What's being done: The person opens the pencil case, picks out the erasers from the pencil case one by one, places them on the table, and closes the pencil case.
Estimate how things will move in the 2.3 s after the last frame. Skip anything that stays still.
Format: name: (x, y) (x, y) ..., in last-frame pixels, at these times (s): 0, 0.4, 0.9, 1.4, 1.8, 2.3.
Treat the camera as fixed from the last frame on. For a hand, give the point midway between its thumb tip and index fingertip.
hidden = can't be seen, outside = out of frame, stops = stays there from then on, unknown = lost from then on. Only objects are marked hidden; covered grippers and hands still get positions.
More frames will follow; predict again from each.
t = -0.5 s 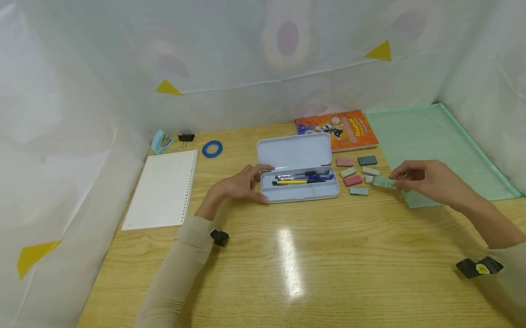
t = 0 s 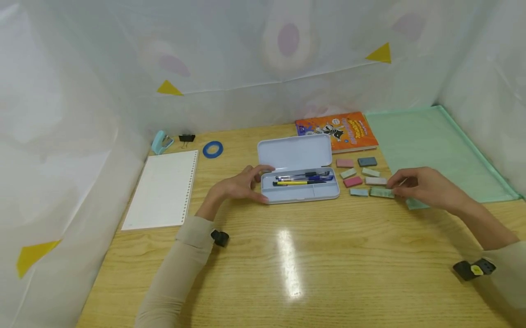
pale blue hinged pencil case: (298, 173) (298, 173) (298, 173) (298, 175) (299, 183) (300, 186)
right hand: (393, 189) (390, 170) (344, 139) (328, 133) (315, 169) (308, 191)

